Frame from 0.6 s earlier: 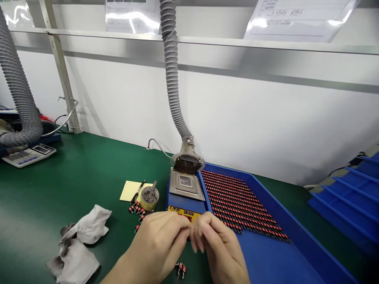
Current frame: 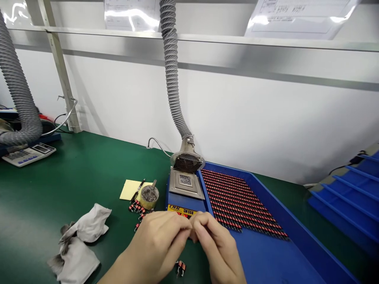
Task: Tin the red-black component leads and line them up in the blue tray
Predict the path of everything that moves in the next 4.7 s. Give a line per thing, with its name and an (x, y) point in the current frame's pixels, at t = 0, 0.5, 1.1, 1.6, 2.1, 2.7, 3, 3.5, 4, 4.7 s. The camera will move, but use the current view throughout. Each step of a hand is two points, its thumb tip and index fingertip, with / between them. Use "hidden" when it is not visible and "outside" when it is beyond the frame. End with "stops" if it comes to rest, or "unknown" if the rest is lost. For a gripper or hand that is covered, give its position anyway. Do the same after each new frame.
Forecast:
bunch of red-black components: hidden hidden hidden hidden hidden (171, 233) (174, 236) (173, 240) (170, 233) (179, 218)
left hand: (186, 227)/(191, 237) (185, 227)/(191, 236) (186, 229)/(191, 237) (187, 230)/(192, 239) (186, 228)/(192, 237) (187, 226)/(191, 238) (188, 229)/(192, 239) (187, 228)/(191, 237) (189, 228)/(190, 240) (190, 224)/(183, 193)
right hand: (198, 223)/(195, 240) (197, 223)/(196, 245) (206, 222)/(203, 251) (196, 228)/(192, 243) (198, 225)/(195, 247) (192, 230)/(192, 231) (196, 229)/(193, 238) (194, 229)/(189, 233) (193, 233)/(192, 232) (188, 216)/(184, 206)

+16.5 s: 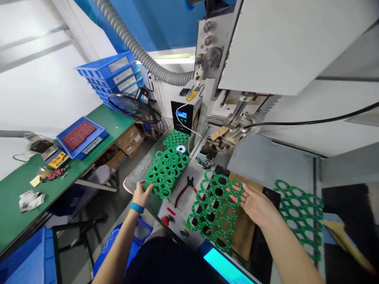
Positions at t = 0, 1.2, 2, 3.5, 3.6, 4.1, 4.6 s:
green ring circuit board panel: (216, 209) (216, 211) outside (332, 255) (339, 252) (336, 259) (336, 259)
green ring circuit board panel: (166, 171) (182, 193) (200, 197) (198, 186) (206, 194) (250, 222) (244, 212)
left hand: (151, 184)/(147, 182) (158, 201)/(159, 202) (175, 212)/(167, 203) (180, 201)/(172, 200) (188, 208)/(178, 204) (219, 230)/(217, 215) (241, 246)/(233, 212)
right hand: (239, 186)/(239, 184) (238, 185)/(237, 183) outside outside outside/(365, 229) (269, 199)/(275, 192) (257, 192)/(263, 184)

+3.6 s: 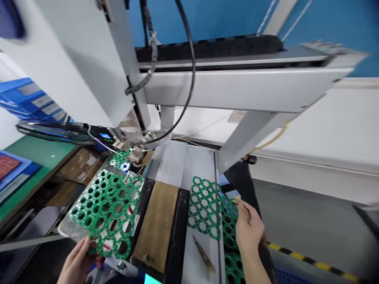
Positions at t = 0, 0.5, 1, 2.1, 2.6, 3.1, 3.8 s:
green ring circuit board panel: (120, 215) (159, 228) (161, 219) (153, 221) stops
left hand: (93, 242)/(94, 238) (136, 250)/(139, 231) (159, 256)/(155, 222) (131, 257)/(137, 240) outside/(119, 281) outside outside
right hand: (236, 201)/(232, 201) (172, 200)/(184, 190) (169, 195)/(176, 186) (155, 215)/(164, 196) (159, 231)/(170, 209) outside unknown

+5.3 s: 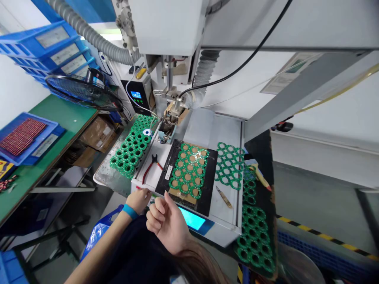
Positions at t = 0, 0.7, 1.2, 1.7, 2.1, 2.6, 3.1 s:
right hand: (167, 190)/(165, 213) (159, 194)/(155, 219) (143, 209)/(146, 231) (131, 244)/(137, 257) (135, 229)/(141, 248) (135, 225)/(142, 240) (147, 196)/(148, 211)

